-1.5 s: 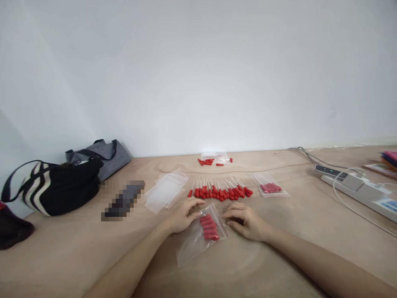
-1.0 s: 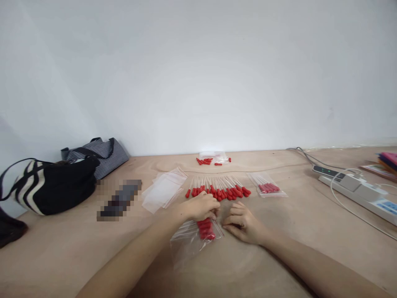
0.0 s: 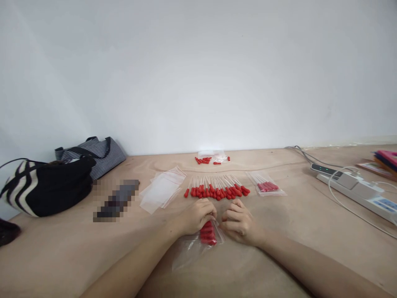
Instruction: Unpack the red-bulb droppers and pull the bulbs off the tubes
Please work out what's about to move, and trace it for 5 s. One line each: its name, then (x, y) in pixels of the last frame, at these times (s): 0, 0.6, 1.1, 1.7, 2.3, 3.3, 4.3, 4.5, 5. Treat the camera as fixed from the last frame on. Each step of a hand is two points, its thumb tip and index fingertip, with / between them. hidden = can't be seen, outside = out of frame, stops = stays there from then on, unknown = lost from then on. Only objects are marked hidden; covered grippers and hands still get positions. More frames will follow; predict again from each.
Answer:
clear zip bag: (198, 241) (198, 242) (198, 243) (199, 242) (201, 240) (201, 238) (208, 223) (207, 222) (209, 225)
bunch of red-bulb droppers: (204, 235) (204, 235) (204, 236) (205, 234) (206, 233) (207, 232) (212, 221) stops
left hand: (213, 216)/(214, 221) (215, 217)/(214, 222) (214, 213)/(216, 223) (213, 212)/(215, 220) (212, 212)/(216, 219) (216, 215)/(216, 222) (209, 231)/(214, 210) (209, 226)/(217, 211) (205, 228)/(211, 212)

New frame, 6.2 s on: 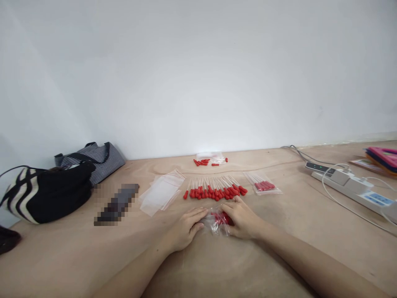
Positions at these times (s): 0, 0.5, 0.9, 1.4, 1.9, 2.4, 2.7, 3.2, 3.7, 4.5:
bunch of red-bulb droppers: (219, 219) (226, 217) (232, 213) (238, 201) (261, 179) (248, 181) (248, 185) (247, 186) stops
right hand: (224, 227)/(222, 220) (232, 227)/(225, 212) (237, 218)/(233, 216) (239, 206)/(236, 199) (262, 181)/(262, 179) (246, 182)/(248, 182) (245, 184)/(247, 182) (253, 182)/(252, 185) (244, 187)/(244, 189) (221, 212)/(223, 211)

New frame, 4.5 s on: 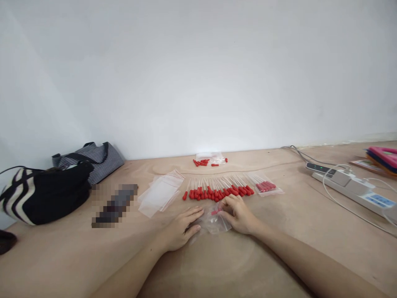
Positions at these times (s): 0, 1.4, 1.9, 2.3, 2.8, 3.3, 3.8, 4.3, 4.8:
clear zip bag: (210, 222) (165, 190) (165, 191) (161, 192) stops
clear zip bag: (265, 185) (265, 185) (263, 185) (277, 168) (203, 223) (193, 234) (194, 241) (203, 220) (201, 234)
bunch of red-bulb droppers: (265, 186) hidden (263, 187) (279, 172) (203, 227) (189, 235) (192, 241) (206, 219) (207, 228)
left hand: (200, 228)/(206, 212) (157, 189)/(154, 192) (161, 193)/(159, 189) (178, 199)/(179, 195) (200, 209)/(198, 203) (195, 213)/(199, 204) (193, 234)/(193, 225) (207, 229)/(210, 213) (209, 211)/(217, 206)
right hand: (221, 214)/(223, 213) (248, 181)/(249, 184) (269, 178)/(273, 186) (290, 165)/(287, 173) (213, 217)/(221, 226) (212, 215)/(215, 212) (207, 242)/(215, 236) (221, 205)/(229, 215) (219, 216)/(223, 224)

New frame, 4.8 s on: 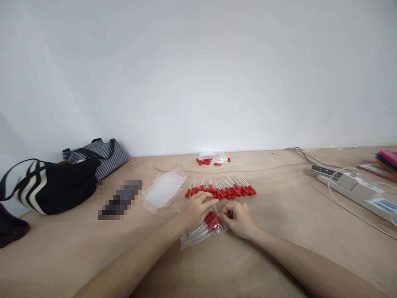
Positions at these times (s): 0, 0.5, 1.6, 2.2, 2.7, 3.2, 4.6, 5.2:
left hand: (210, 208)/(219, 204) (215, 207)/(217, 210) (216, 208)/(217, 212) (215, 208)/(217, 212) (213, 206)/(213, 211) (216, 209)/(215, 214) (209, 245)/(217, 217) (205, 239)/(213, 217)
right hand: (220, 214)/(224, 221) (220, 210)/(226, 224) (222, 213)/(222, 219) (218, 207)/(223, 217) (218, 209)/(220, 219) (220, 212)/(223, 221) (222, 222)/(219, 221) (224, 214)/(215, 210)

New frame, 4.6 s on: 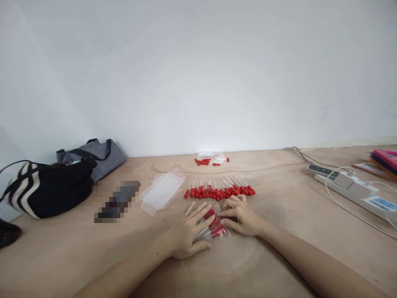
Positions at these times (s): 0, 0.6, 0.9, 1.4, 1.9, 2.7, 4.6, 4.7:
clear zip bag: (208, 228) (208, 223) (209, 223) (205, 225) (206, 225) (207, 223) (200, 219) (200, 220)
bunch of red-bulb droppers: (213, 228) (212, 222) (212, 222) (211, 224) (214, 225) (225, 216) hidden hidden
left hand: (209, 247)/(217, 218) (205, 241)/(213, 218) (204, 237)/(213, 217) (204, 236)/(209, 210) (203, 234)/(208, 212) (201, 230)/(206, 212) unknown
right hand: (222, 223)/(219, 222) (224, 215)/(214, 211) (218, 221)/(212, 211) (220, 234)/(212, 217) (220, 233)/(215, 222) (236, 220)/(220, 211) (219, 218)/(218, 222) (218, 221)/(214, 222)

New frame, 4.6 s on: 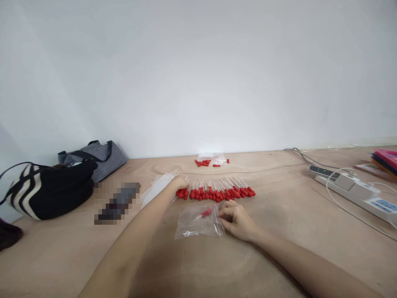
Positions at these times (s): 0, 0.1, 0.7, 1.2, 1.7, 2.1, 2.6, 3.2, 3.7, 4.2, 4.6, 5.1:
clear zip bag: (199, 221) (199, 221) (203, 221) (202, 219) (202, 221) (200, 223) (165, 187) (164, 188) (162, 192) stops
single red-bulb dropper: (202, 215) (202, 215) (204, 214) (213, 217) (221, 175) (206, 187) (208, 186) (208, 186) (208, 186) hidden hidden hidden
single red-bulb dropper: hidden hidden hidden hidden hidden hidden hidden hidden (182, 193) (199, 192) (215, 207) (213, 206)
right hand: (219, 220)/(217, 224) (218, 222)/(214, 224) (221, 224)/(206, 212) (218, 219)/(216, 218) (221, 177)/(222, 175) (205, 190)/(204, 192) (231, 206)/(227, 205) (227, 206)/(225, 190) (230, 200)/(228, 186) (231, 201)/(229, 188) (222, 209)/(219, 204) (219, 208)/(217, 207)

